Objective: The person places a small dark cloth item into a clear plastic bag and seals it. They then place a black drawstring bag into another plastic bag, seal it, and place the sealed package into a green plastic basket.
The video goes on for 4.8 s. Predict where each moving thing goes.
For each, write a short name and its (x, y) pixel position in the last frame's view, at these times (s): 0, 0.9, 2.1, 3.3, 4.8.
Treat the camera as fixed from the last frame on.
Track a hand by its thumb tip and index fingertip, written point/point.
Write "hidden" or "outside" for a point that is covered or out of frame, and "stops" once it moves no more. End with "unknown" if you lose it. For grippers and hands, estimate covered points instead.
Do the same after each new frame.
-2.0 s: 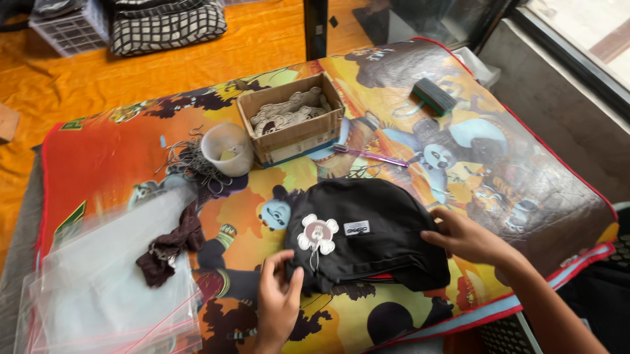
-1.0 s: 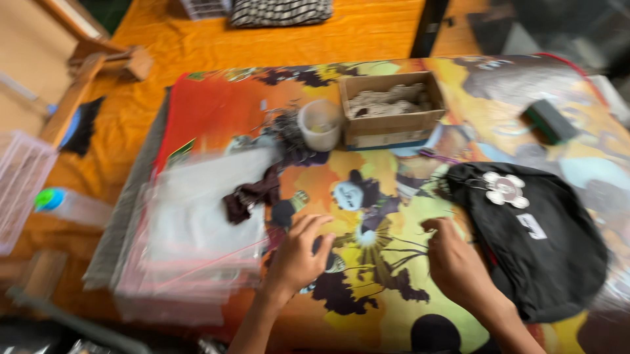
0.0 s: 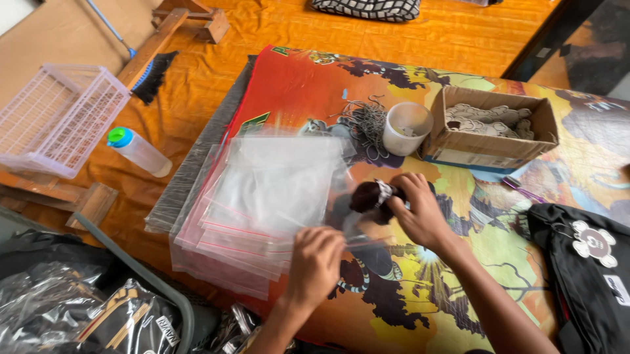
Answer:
small dark maroon cloth: (374, 200) (475, 285) (497, 267) (434, 282) (413, 184)
clear plastic zip bag: (310, 202) (434, 275) (455, 256) (478, 264) (483, 260)
left hand: (343, 244)/(345, 239) (407, 248)/(407, 231) (438, 214)/(447, 189) (406, 228)/(417, 211) (422, 282)/(418, 229)
right hand: (392, 197)/(391, 189) (473, 299)/(472, 268) (497, 274)/(500, 250) (446, 280)/(434, 267) (422, 184)/(420, 180)

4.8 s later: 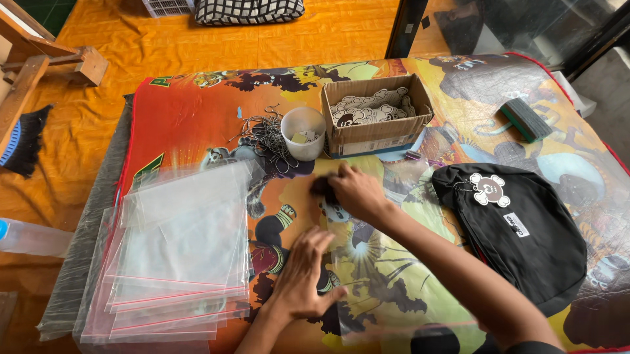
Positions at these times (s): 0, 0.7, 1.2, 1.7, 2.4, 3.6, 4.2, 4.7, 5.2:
small dark maroon cloth: (327, 187) (333, 186) (376, 165) (370, 193) (405, 186) (449, 264) (435, 293) (369, 285) (339, 305)
left hand: (348, 291)/(334, 237) (337, 270)/(333, 240) (338, 274)/(336, 245) (345, 271)/(335, 243) (345, 271)/(335, 245) (347, 270)/(336, 244) (346, 268)/(336, 241) (341, 261)/(338, 226) (338, 260)/(334, 225)
right hand: (334, 185)/(333, 180) (343, 189)/(341, 181) (382, 165)/(380, 166) (383, 205)/(382, 192) (417, 211)/(414, 199) (459, 291)/(461, 274) (441, 320)/(436, 295) (390, 312)/(380, 296) (354, 322)/(347, 311)

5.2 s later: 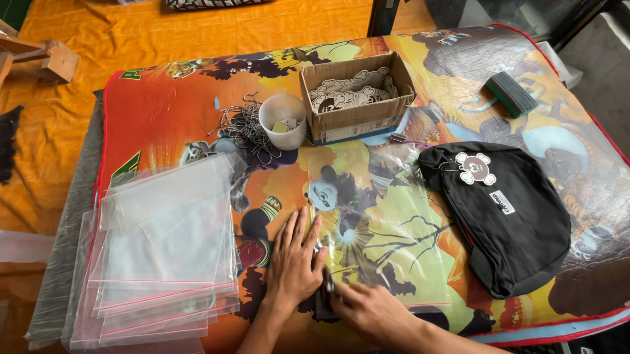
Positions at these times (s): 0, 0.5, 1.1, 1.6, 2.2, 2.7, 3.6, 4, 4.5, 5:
small dark maroon cloth: (328, 293) (322, 277) (313, 219) (342, 190) (471, 185) (362, 226) (310, 283) (316, 245) (330, 260) (287, 167)
clear plastic zip bag: (376, 226) (375, 230) (375, 231) (373, 232) (399, 225) (363, 231) (367, 234) stops
left hand: (325, 249)/(319, 214) (318, 246)/(322, 217) (335, 282)/(317, 231) (338, 277)/(335, 273) (310, 182)/(314, 197) (312, 185)/(297, 167) (305, 230)/(320, 206) (319, 230)/(319, 205) (306, 236)/(320, 205) (326, 267)/(319, 224)
right hand: (343, 309)/(336, 299) (332, 292)/(328, 284) (318, 221)/(314, 213) (357, 195)/(346, 183) (474, 189)/(468, 175) (378, 240)/(373, 226) (321, 298)/(316, 291) (328, 249)/(315, 239) (355, 265)/(334, 256) (299, 167)/(295, 162)

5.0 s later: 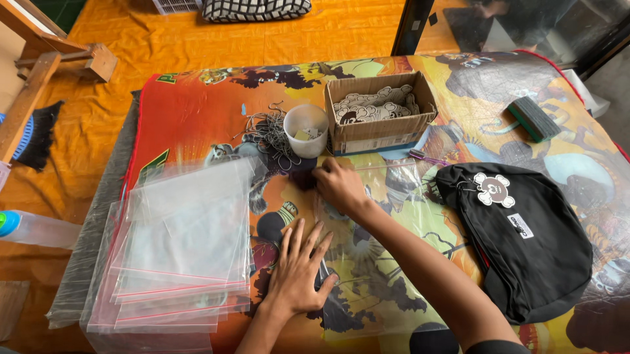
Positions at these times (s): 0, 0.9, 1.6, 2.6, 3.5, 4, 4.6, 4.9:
small dark maroon cloth: (306, 176) (342, 232) (392, 189) (388, 274) (334, 309) (323, 343) (338, 267) (322, 231)
left hand: (337, 277)/(333, 233) (343, 278)/(337, 238) (342, 277)/(338, 232) (341, 277)/(337, 232) (337, 272)/(335, 231) (327, 260)/(335, 230) (319, 268)/(330, 229) (336, 293)/(318, 230)
right hand: (317, 176)/(314, 172) (365, 237)/(360, 235) (401, 200)/(403, 189) (405, 291)/(401, 278) (352, 326)/(346, 315) outside/(326, 338) (357, 277)/(337, 260) (317, 239)/(321, 233)

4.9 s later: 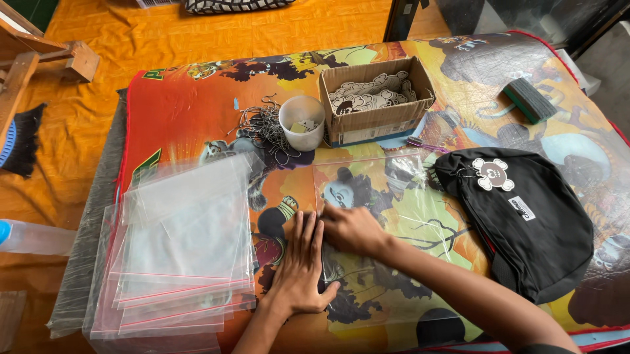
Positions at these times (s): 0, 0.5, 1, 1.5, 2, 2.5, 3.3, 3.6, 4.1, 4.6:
small dark maroon cloth: (323, 222) (322, 217) (357, 250) (384, 294) (331, 327) (265, 193) (226, 190) stops
clear plastic zip bag: (384, 238) (382, 236) (386, 238) (390, 240) (387, 246) (379, 249) (402, 252) (396, 245) (390, 228) (397, 230)
left hand: (341, 283)/(320, 222) (343, 282)/(325, 222) (344, 282)/(346, 231) (343, 279)/(346, 229) (334, 268)/(340, 229) (330, 282)/(341, 248) (353, 222)/(354, 236) (321, 195)/(337, 209) (378, 302)/(376, 277) (394, 278)/(387, 277)
right hand: (319, 230)/(323, 224) (333, 227)/(329, 218) (379, 265)/(375, 252) (420, 305)/(409, 293) (354, 346)/(335, 339) (269, 208)/(261, 172) (561, 284)/(451, 248) (443, 215)/(442, 209) (425, 205)/(446, 180) (409, 293)/(422, 269)

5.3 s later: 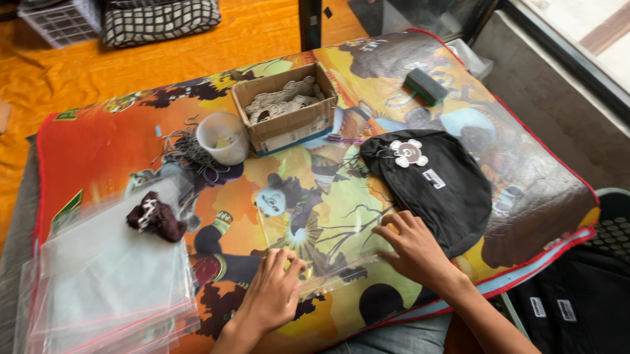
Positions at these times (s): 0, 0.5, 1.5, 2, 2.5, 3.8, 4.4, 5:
black fabric bag with bear tag: (433, 188) (433, 188) (410, 254) (334, 252) (349, 250) (380, 263) (343, 245) (344, 249)
clear plastic zip bag: (320, 221) (319, 216) (319, 216) (319, 216) (319, 216) (327, 210) stops
left hand: (297, 285)/(301, 273) (377, 243)/(378, 233) (370, 212)/(383, 219) (323, 230)/(325, 239) (338, 254)/(344, 251) (351, 256)/(345, 261) (344, 269)/(339, 271) (349, 294)/(339, 264)
right hand: (376, 255)/(375, 232) (459, 171)/(488, 174) (449, 249)/(438, 227) (354, 265)/(353, 229) (365, 266)/(365, 242) (395, 285)/(394, 260) (357, 258)/(382, 219) (374, 304)/(381, 266)

